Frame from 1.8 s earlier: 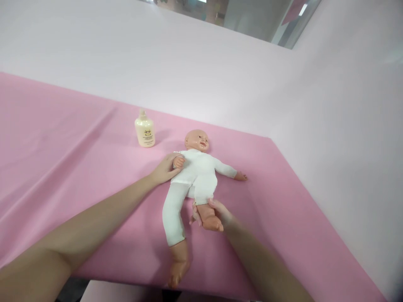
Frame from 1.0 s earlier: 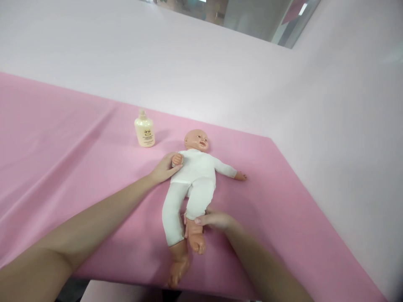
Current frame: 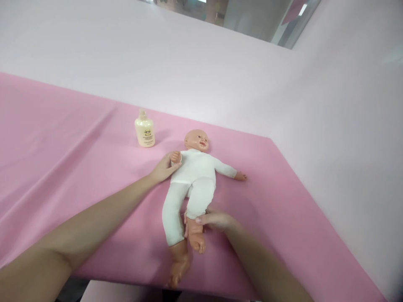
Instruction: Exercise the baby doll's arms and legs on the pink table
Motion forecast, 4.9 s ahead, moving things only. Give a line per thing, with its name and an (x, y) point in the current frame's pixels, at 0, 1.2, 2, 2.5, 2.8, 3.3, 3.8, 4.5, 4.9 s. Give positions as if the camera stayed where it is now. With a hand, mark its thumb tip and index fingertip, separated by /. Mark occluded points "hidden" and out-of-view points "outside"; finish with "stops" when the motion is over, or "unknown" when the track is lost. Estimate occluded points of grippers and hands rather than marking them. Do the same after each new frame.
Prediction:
right hand: (195, 223)/(185, 223) (195, 226)/(185, 223) (192, 228)/(184, 225) (191, 230)/(184, 226) (189, 230)/(184, 226) (188, 231)/(184, 225) (190, 230)/(184, 227) (190, 224)/(185, 220) (189, 225)/(184, 221)

